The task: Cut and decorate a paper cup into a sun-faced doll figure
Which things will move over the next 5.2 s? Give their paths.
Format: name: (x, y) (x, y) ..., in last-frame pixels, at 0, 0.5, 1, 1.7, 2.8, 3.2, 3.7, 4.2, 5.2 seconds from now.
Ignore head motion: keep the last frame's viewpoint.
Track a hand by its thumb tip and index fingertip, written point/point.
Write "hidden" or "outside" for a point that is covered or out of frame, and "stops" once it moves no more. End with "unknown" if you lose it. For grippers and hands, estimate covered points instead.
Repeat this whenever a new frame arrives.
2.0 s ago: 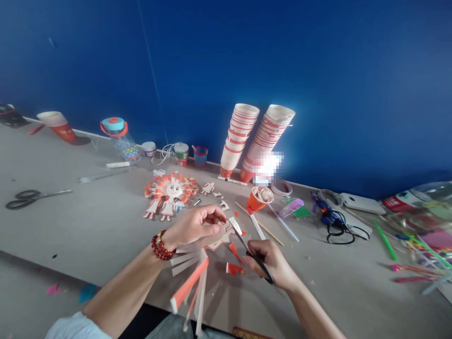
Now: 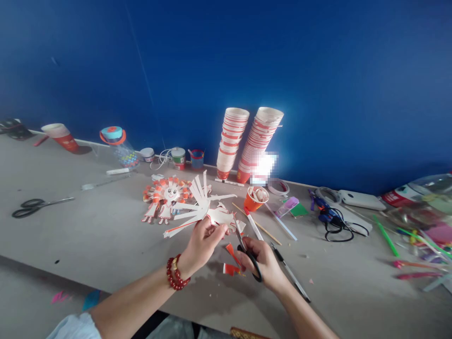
white paper-cup doll cutout with sun rays: (208, 209) (210, 209) (213, 206) (218, 205) (220, 207) (219, 207) (218, 214) (217, 214) (213, 220)
left hand: (226, 225)/(220, 233) (226, 224)/(225, 231) (223, 224)/(225, 232) (223, 223)/(221, 232) (227, 226)/(225, 237) (226, 227)/(226, 236) (232, 228)/(233, 238) (231, 230)/(233, 238) (233, 228)/(234, 243)
right hand: (235, 251)/(247, 261) (236, 249)/(251, 257) (233, 253)/(251, 261) (232, 255)/(250, 264) (231, 255)/(249, 264) (229, 257)/(247, 265) (235, 254)/(238, 263) (233, 255)/(242, 263) (231, 245)/(236, 256)

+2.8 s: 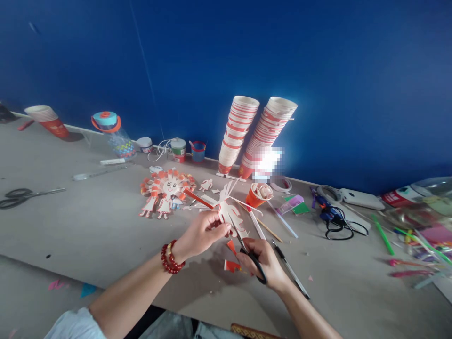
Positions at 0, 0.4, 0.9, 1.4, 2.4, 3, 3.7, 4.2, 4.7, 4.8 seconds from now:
white paper-cup doll cutout with sun rays: (224, 204) (223, 205) (221, 212) (221, 212) (216, 218) (215, 218) (227, 222) (235, 236) (245, 252) (246, 252)
black-handled scissors: (246, 250) (245, 250) (248, 251) (248, 250) (244, 244) (243, 244) (258, 247) (258, 251) (260, 256) (260, 257)
left hand: (231, 225)/(228, 235) (230, 225)/(229, 235) (236, 227)/(237, 237) (236, 229)/(237, 237) (238, 227)/(238, 242) (236, 226)/(239, 241) (240, 270)/(246, 255) (242, 221)/(244, 224) (246, 231)/(244, 237) (247, 229)/(244, 237)
right hand: (234, 253)/(252, 263) (232, 256)/(250, 264) (240, 254)/(240, 261) (236, 254)/(244, 261) (234, 244)/(238, 254) (234, 244)/(241, 254) (243, 245)/(255, 254) (245, 253)/(260, 261) (252, 258)/(247, 263) (251, 256)/(247, 261)

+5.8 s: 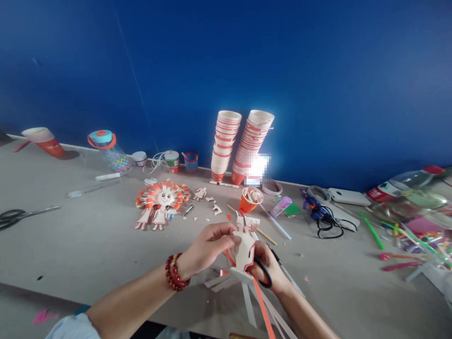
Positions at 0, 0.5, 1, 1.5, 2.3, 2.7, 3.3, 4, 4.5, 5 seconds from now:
white paper-cup doll cutout with sun rays: (242, 266) (242, 265) (243, 267) (244, 269) (245, 269) (242, 266) (232, 264) (225, 262) (224, 262) (215, 256)
black-handled scissors: (257, 263) (256, 264) (256, 265) (257, 267) (257, 267) (254, 262) (251, 257) (249, 256) stops
left hand: (240, 235)/(236, 245) (238, 237)/(238, 246) (238, 237)/(241, 243) (240, 236)/(240, 248) (239, 235)/(241, 247) (236, 235)/(235, 249) (232, 234)/(229, 245) (231, 237)/(223, 246) (231, 237)/(220, 246) (227, 233)/(215, 239)

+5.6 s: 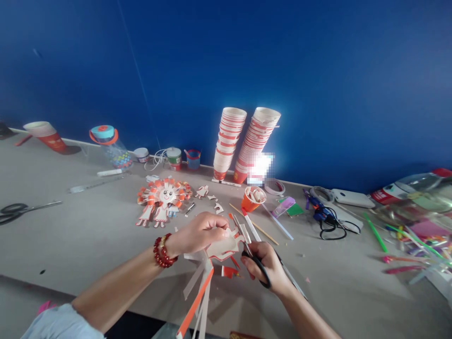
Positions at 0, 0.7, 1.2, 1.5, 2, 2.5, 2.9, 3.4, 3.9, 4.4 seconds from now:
white paper-cup doll cutout with sun rays: (211, 253) (200, 246) (215, 256) (225, 238) (228, 234) (204, 229) (193, 231) (191, 246) (186, 253) (190, 253)
black-handled scissors: (250, 254) (253, 245) (253, 242) (262, 232) (263, 238) (244, 255) (257, 268) stops
left hand: (227, 233)/(216, 239) (220, 229)/(207, 232) (237, 245)/(233, 247) (207, 232)/(212, 242) (244, 295)/(245, 263) (205, 234)/(209, 227) (193, 235)/(194, 222) (190, 250)/(187, 251) (186, 256)/(186, 250) (190, 254)/(190, 248)
right hand: (242, 260)/(253, 268) (242, 246)/(254, 257) (239, 250)/(244, 244) (249, 236)/(252, 233) (247, 239)/(253, 236) (229, 260)/(236, 256) (252, 268)/(263, 270) (224, 292)/(220, 269) (222, 268)/(219, 253) (230, 264)/(232, 258)

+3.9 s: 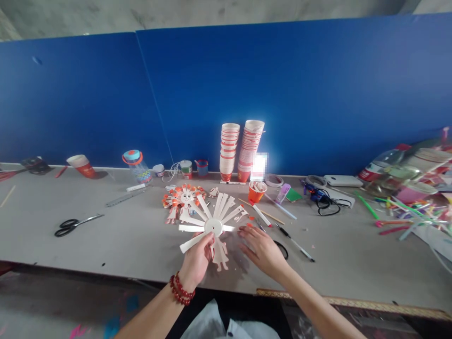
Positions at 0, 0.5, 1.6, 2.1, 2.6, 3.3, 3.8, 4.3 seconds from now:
white paper-cup doll cutout with sun rays: (214, 229) (216, 230) (220, 222) stops
left hand: (214, 233)/(212, 232) (216, 232)/(214, 231) (216, 229)/(216, 227) (215, 229)/(215, 228) (216, 230)/(216, 228) (200, 240)/(211, 232) (222, 254)/(230, 232) (228, 242)/(235, 223)
right hand: (242, 243)/(237, 234) (248, 238)/(248, 234) (244, 207)/(244, 210) (248, 210)/(246, 217) (247, 210)/(248, 219) (272, 201)/(272, 205) (272, 219)/(271, 222) (263, 216)/(260, 213)

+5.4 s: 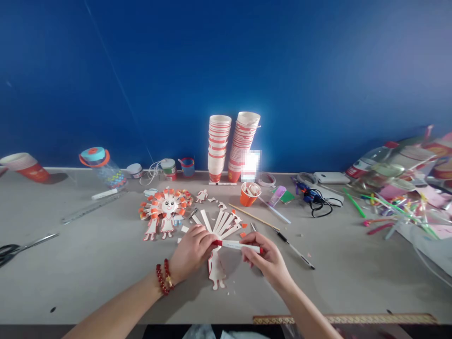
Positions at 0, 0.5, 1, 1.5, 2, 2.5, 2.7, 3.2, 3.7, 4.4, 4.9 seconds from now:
white marker with red cap: (237, 246) (245, 244) (236, 244) (208, 216) (207, 216) (202, 220) stops
black and clear pen: (295, 250) (295, 250) (295, 250) (295, 250) (280, 232) (220, 226) (217, 227) (217, 222) stops
left hand: (217, 244)/(218, 245) (220, 254)/(220, 255) (216, 247)/(214, 253) (197, 222)/(195, 225) (200, 235)/(200, 229) (208, 265)/(211, 247) (208, 268)/(211, 246) stops
right hand: (240, 245)/(241, 247) (222, 241)/(227, 251) (215, 247)/(218, 248) (278, 238)/(279, 233) (283, 236)/(282, 230) (221, 231)/(220, 232) (217, 234)/(216, 233) (217, 235)/(217, 237) stops

